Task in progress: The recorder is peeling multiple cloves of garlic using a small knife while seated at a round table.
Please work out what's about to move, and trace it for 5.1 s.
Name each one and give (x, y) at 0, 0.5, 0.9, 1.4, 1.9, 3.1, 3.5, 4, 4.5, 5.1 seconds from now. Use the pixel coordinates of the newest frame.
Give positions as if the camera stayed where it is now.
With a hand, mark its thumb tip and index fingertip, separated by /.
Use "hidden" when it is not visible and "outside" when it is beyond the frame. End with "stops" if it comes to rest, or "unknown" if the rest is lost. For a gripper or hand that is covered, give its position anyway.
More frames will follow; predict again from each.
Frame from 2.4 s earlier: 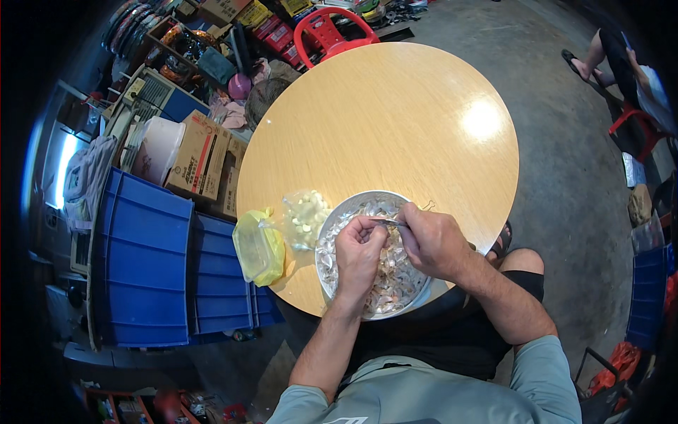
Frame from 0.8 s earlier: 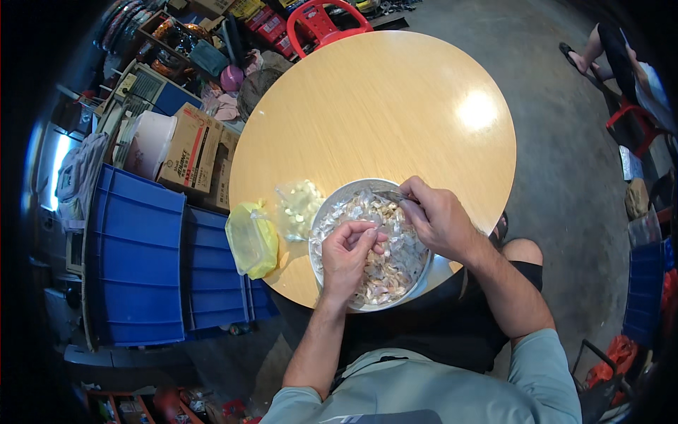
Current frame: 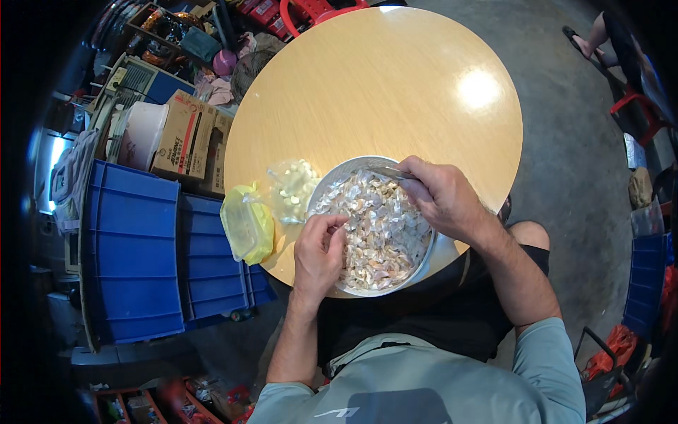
small paring knife: (395, 173) (399, 173) (398, 172) (404, 173) (394, 176) (383, 194) (384, 198) stops
plump garlic clove: hidden hidden hidden hidden (376, 227) (371, 209) (373, 207) (372, 208) (372, 214) (351, 204)
left hand: (340, 233)/(342, 220) (395, 267)/(398, 241) (353, 227)/(356, 217) (400, 265)/(403, 247) (381, 235)/(382, 214) (362, 205)/(376, 203) (374, 213)/(376, 202) (371, 213)/(378, 203) (372, 217)/(378, 203) (339, 204)/(355, 192)
right hand: (407, 183)/(403, 177) (405, 188)/(409, 179) (413, 187)/(407, 177) (414, 188)/(408, 172) (408, 190)/(402, 177) (392, 206)/(399, 196) (385, 211)/(398, 199) (383, 213)/(400, 199) (386, 216)/(400, 204) (389, 219)/(399, 207)

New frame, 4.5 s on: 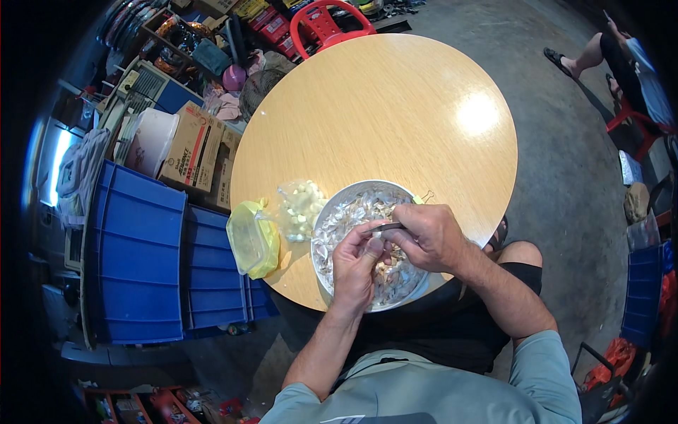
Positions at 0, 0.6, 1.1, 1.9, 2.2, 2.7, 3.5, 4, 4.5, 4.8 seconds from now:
small paring knife: (392, 226) (390, 224) (390, 224) (388, 231) (387, 225) (386, 229) (389, 233) (387, 248) (389, 222) (389, 221)
plump garlic clove: (377, 234) (357, 225) (374, 236) (357, 230) (370, 237) (372, 238) (375, 239) (364, 222) (371, 233) (377, 234)
left hand: (377, 237)/(382, 224) (346, 224)/(362, 214) (362, 233)/(379, 229) (346, 224)/(362, 215) (361, 231)/(371, 224) (370, 234)/(383, 229) (372, 234)/(384, 231) (356, 220)/(368, 214) (358, 229)/(370, 223) (371, 234)/(382, 226)
right hand: (390, 236)/(403, 226) (392, 239)/(402, 228) (388, 236)/(403, 225) (393, 241)/(403, 230) (394, 236)/(400, 221) (384, 244)/(397, 227) (384, 243)/(400, 229) (384, 259)/(394, 243) (392, 236)/(401, 222) (386, 241)/(401, 223)

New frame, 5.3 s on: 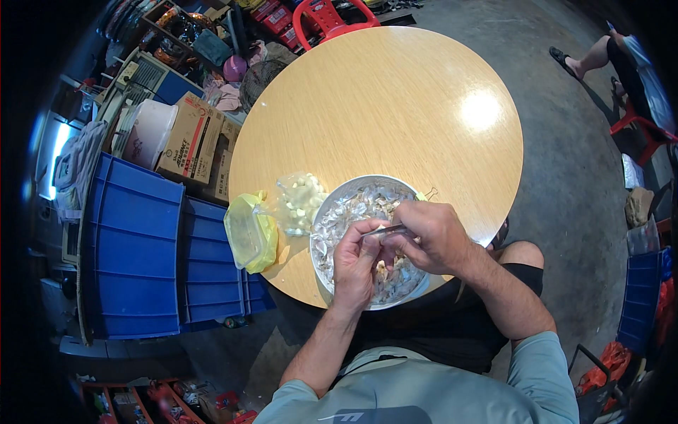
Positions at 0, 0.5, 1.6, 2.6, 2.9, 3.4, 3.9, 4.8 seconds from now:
left hand: (371, 236)/(383, 224) (375, 235)/(384, 221) (375, 234)/(384, 223) (355, 224)/(373, 215) (364, 229)/(382, 215) (365, 234)/(382, 219) (368, 234)/(381, 221) (366, 227)/(373, 217)

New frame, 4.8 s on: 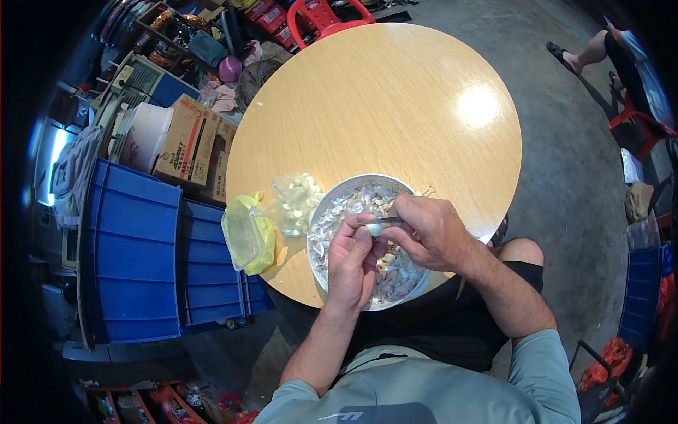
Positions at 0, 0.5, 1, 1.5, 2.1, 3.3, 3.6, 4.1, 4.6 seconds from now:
small paring knife: (390, 220) (388, 231) (386, 223) (387, 225) (389, 233) (387, 242) (392, 219) (395, 213) (399, 205)
plump garlic clove: (374, 228) (374, 231) (375, 233) (376, 235) (375, 231) (369, 229) (362, 227) (362, 231) (329, 230)
left hand: (363, 228)/(370, 217) (365, 233)/(371, 221) (363, 230)/(371, 219) (361, 230)/(374, 218) (361, 230)/(373, 221) (351, 221)/(372, 220) (343, 224)/(362, 214) (359, 237)/(358, 212) (333, 237)/(321, 219)
right hand: (386, 234)/(403, 221) (388, 240)/(403, 230) (384, 243)/(397, 223) (383, 245)/(397, 226) (383, 247)/(396, 229) (383, 257)/(396, 238) (395, 234)/(403, 218) (397, 222)/(411, 213) (405, 216)/(411, 206)

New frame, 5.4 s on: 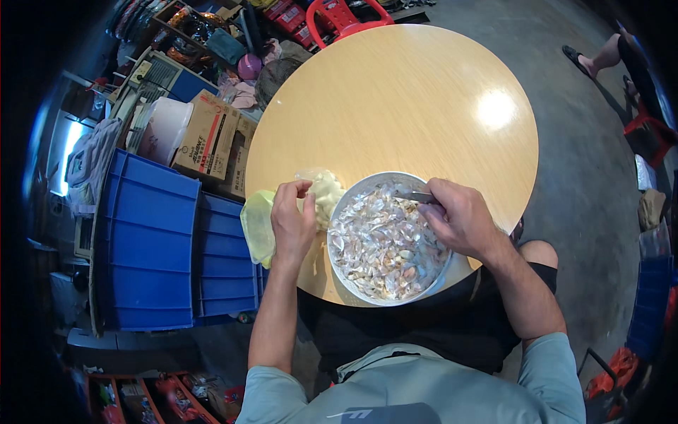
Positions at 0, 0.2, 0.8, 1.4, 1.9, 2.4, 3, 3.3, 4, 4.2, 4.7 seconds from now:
small paring knife: (418, 196) (420, 197) (422, 197) (406, 220) (408, 213) (406, 225) (413, 218) (411, 227) (408, 218) (411, 219) (409, 228)
slender garlic clove: hidden hidden hidden (401, 236) (401, 224) (399, 228) (400, 228) (382, 215) (396, 234) (399, 231) (395, 235)
left hand: (311, 197)/(307, 186) (364, 228)/(366, 220) (399, 266)/(407, 253) (399, 239)/(401, 227) (400, 227)/(404, 219) (397, 234)/(401, 225) (402, 233)/(403, 212) (382, 220)/(382, 204) (391, 232)/(399, 221) (394, 234)/(403, 221) (391, 238)/(405, 226)
right hand: (427, 209)/(434, 201) (427, 208)/(435, 202) (426, 210)/(433, 202) (413, 232)/(422, 219) (414, 224)/(425, 212) (412, 233)/(419, 221) (412, 230)/(424, 222) (411, 239)/(422, 230) (409, 234)/(420, 218) (408, 233)/(422, 218) (407, 238)/(421, 226)

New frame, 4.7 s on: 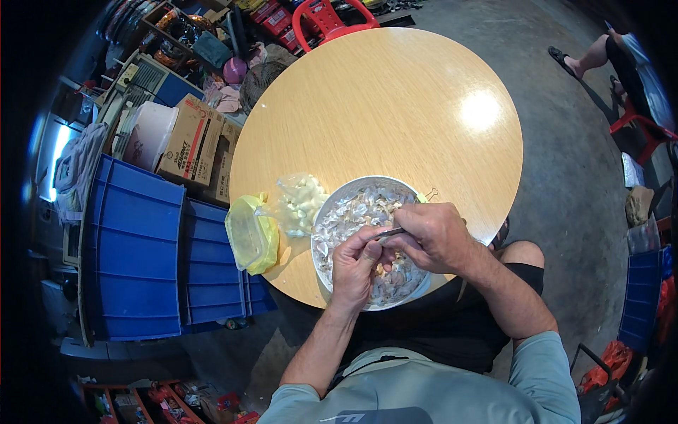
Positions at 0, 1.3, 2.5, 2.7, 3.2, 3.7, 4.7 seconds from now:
slender garlic clove: (379, 240) (361, 224) (378, 234) (379, 236) (379, 235) stops
left hand: (375, 243)/(389, 230) (351, 224)/(362, 213) (371, 232)/(382, 227) (369, 234)/(379, 228) (372, 233)/(382, 229) (369, 228)/(380, 225) (377, 234)/(380, 226)
right hand: (391, 242)/(405, 230) (390, 255)/(396, 241) (392, 239)/(404, 222) (389, 242)/(402, 227) (393, 241)/(404, 228) (390, 245)/(402, 232) (390, 235)/(404, 223)

